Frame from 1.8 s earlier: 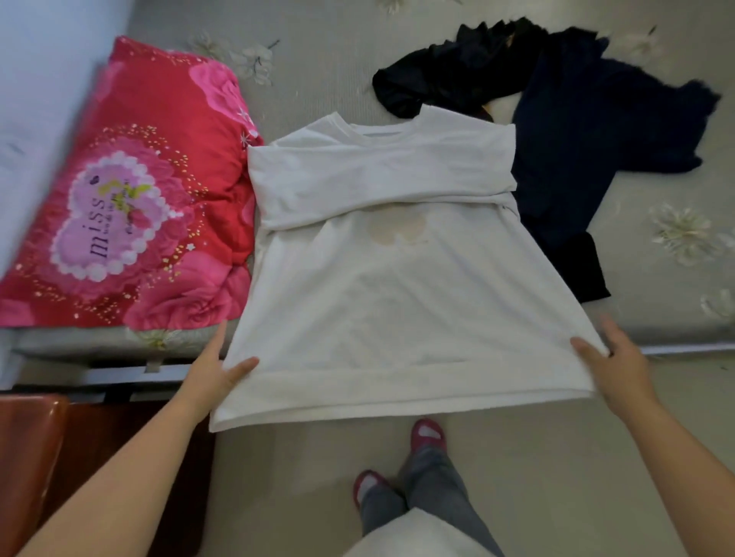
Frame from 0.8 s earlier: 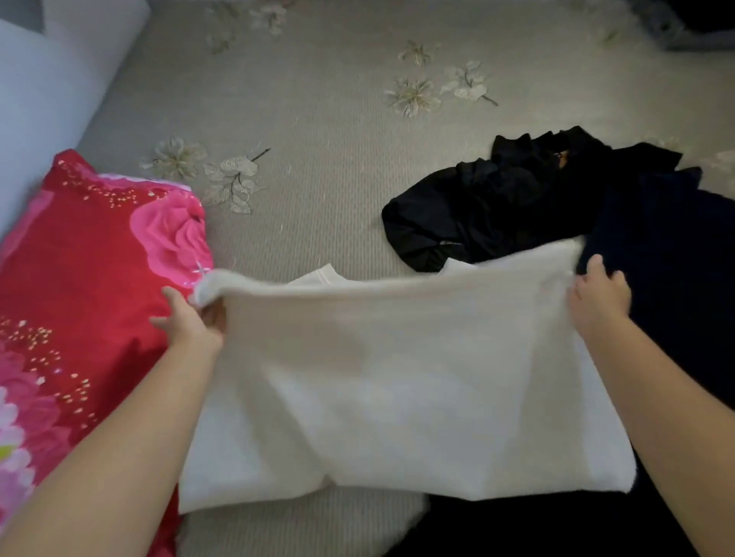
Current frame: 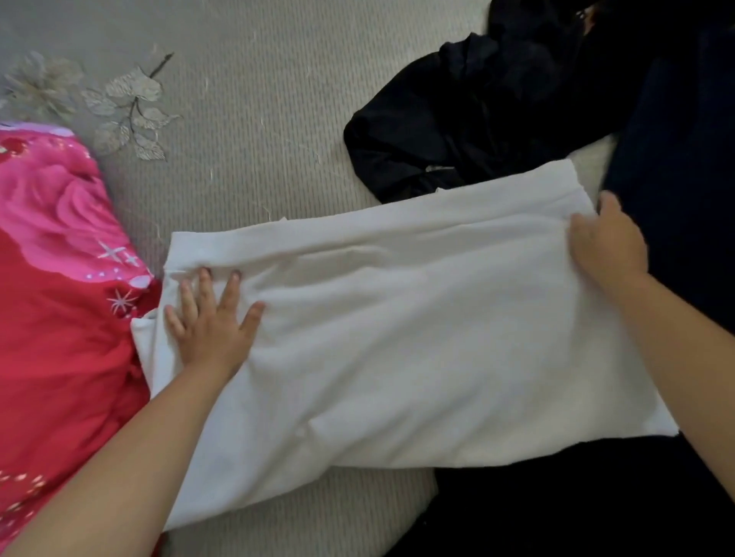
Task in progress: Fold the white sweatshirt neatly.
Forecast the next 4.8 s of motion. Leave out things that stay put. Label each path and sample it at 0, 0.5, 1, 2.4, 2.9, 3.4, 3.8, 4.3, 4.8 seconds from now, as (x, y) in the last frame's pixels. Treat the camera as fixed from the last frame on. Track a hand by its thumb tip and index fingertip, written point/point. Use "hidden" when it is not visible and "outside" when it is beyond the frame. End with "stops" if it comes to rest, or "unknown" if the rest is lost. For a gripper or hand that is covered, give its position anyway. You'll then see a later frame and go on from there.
white sweatshirt: (396, 339) (398, 337) (406, 349) (324, 400) (273, 356) (242, 369) (269, 367) (252, 390) (239, 395)
left hand: (258, 302)/(231, 270) (287, 436)/(249, 410) (336, 403)/(314, 382) (363, 283)/(392, 228) (140, 346)/(192, 295) (188, 426)/(172, 358) (218, 446)/(216, 422) (170, 425)/(150, 340) (189, 400)/(127, 334)
right hand: (577, 219)/(598, 204) (661, 366)/(679, 360) (629, 366)/(672, 356) (360, 430)/(433, 372) (127, 508)/(174, 451) (323, 432)/(415, 423) (319, 464)/(399, 427) (327, 372)/(370, 312) (295, 373)/(327, 306)

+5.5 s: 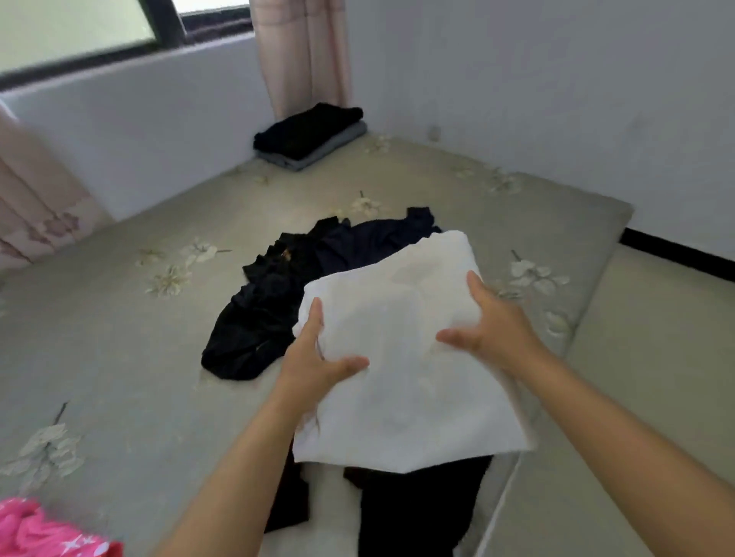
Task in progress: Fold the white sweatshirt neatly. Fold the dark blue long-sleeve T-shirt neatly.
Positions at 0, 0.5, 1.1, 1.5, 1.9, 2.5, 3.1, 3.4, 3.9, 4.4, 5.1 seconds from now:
white sweatshirt: (404, 356) outside outside outside outside outside (496, 9) (447, 25) (365, 50) (312, 88) (316, 89)
left hand: (367, 357)/(316, 295) outside outside outside outside (595, 0)/outside (479, 21)/(451, 14) (434, 36)/(407, 39) (354, 67)/(337, 72) (317, 106)/(317, 116) (369, 104)/(368, 108)
right hand: (431, 332)/(468, 267) outside outside outside outside outside (479, 12)/(465, 2) (426, 34)/(408, 26) (343, 62)/(325, 63) (298, 103)/(284, 106) (351, 98)/(345, 111)

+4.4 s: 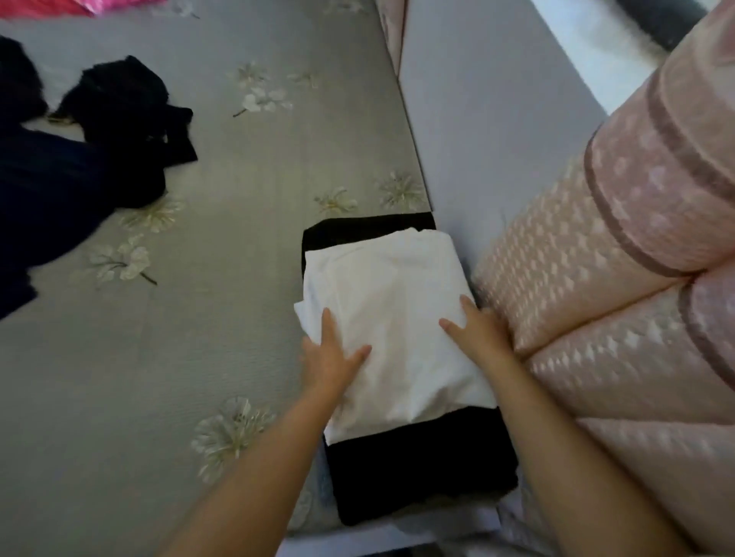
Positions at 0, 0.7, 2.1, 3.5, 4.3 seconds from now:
white sweatshirt: (393, 331) (381, 311) stops
dark blue long-sleeve T-shirt: (48, 201) (48, 201) (48, 201) outside outside
left hand: (367, 340)/(322, 306) (155, 418)/(132, 383) outside outside outside
right hand: (438, 318)/(463, 290) (232, 392)/(263, 375) outside outside outside

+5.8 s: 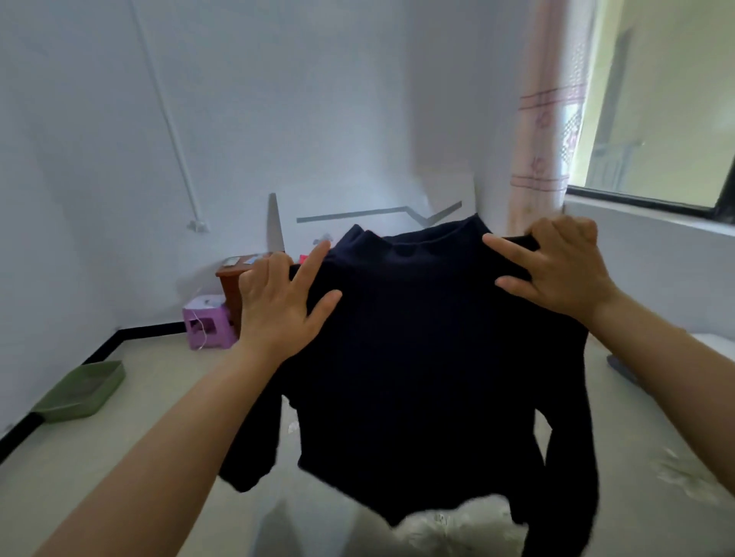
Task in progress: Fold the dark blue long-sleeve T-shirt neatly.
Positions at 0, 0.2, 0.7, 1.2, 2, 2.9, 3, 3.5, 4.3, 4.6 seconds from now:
dark blue long-sleeve T-shirt: (413, 368) (437, 406) (421, 426) (413, 423) (413, 440) (416, 472) (409, 465) (400, 457) (409, 452) (414, 453)
left hand: (331, 274)/(312, 241) (330, 276)/(311, 238) (374, 355)/(358, 345) (373, 374)/(363, 366) (404, 403)/(391, 397) (433, 433)/(422, 427) (434, 430)/(422, 429) (454, 422)/(442, 427) (499, 426)/(479, 421) (543, 430)/(523, 426)
right hand: (493, 267)/(486, 225) (505, 274)/(499, 228) (456, 351)/(450, 331) (431, 373)/(429, 365) (446, 405)/(456, 397) (471, 446)/(478, 448) (478, 433)/(485, 434) (511, 406)/(517, 394) (543, 430)/(543, 434) (566, 421)/(558, 424)

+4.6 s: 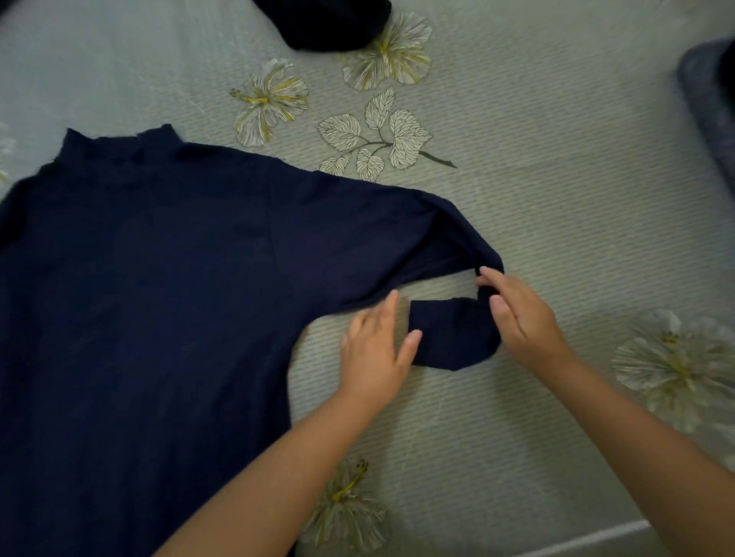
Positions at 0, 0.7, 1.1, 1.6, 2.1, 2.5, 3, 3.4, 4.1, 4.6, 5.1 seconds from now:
dark blue long-sleeve T-shirt: (161, 333) (152, 362) (208, 350) (242, 334) (243, 347) (243, 347) (231, 360) (237, 356) (177, 351) (160, 380) (169, 384)
left hand: (420, 334)/(395, 280) (194, 283)/(165, 243) (17, 272)/outside (10, 262)/outside (33, 315)/(30, 289) (32, 428)/outside outside outside outside outside outside
right hand: (491, 293)/(478, 270) (322, 242)/(324, 195) (208, 194)/(217, 164) (214, 180)/(245, 152) (217, 279)/(264, 237) (184, 339)/(227, 296) (77, 411)/(117, 350) outside outside outside outside

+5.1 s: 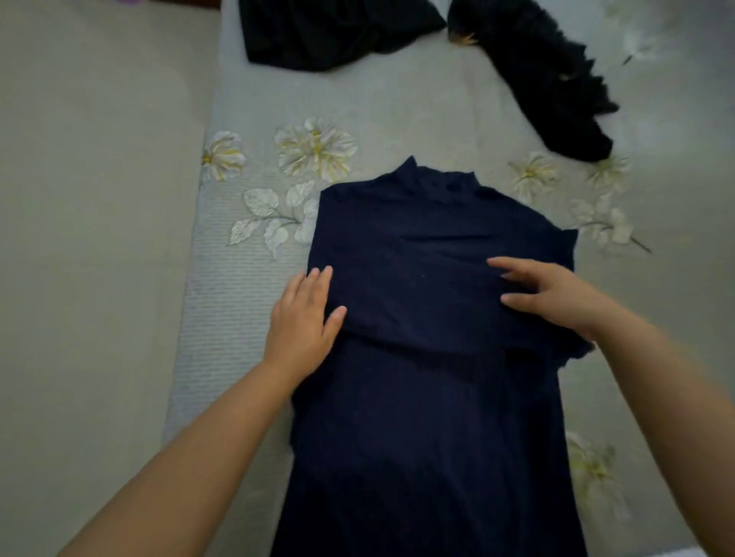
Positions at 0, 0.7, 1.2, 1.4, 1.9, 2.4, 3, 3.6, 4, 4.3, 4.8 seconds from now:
dark blue long-sleeve T-shirt: (431, 362) (413, 335) (418, 329) (421, 329) (417, 353) (417, 353) (434, 366) (443, 421) (451, 384) (449, 318) (427, 326)
left hand: (344, 306)/(324, 265) (388, 222)/(379, 199) (360, 195)/(339, 185) (356, 199)/(334, 186) (376, 293)/(349, 270) (331, 456)/(289, 434) outside/(282, 550) outside (320, 543)/(287, 487) (346, 326)/(310, 293) (330, 215)/(312, 203)
right hand: (497, 297)/(481, 260) (548, 305)/(558, 286) (534, 261)/(555, 245) (529, 259)/(558, 238) (526, 316)/(527, 306) (548, 481)/(567, 458) outside/(619, 532) outside (673, 515)/(692, 481) (635, 332)/(655, 313) (571, 247)/(566, 254)

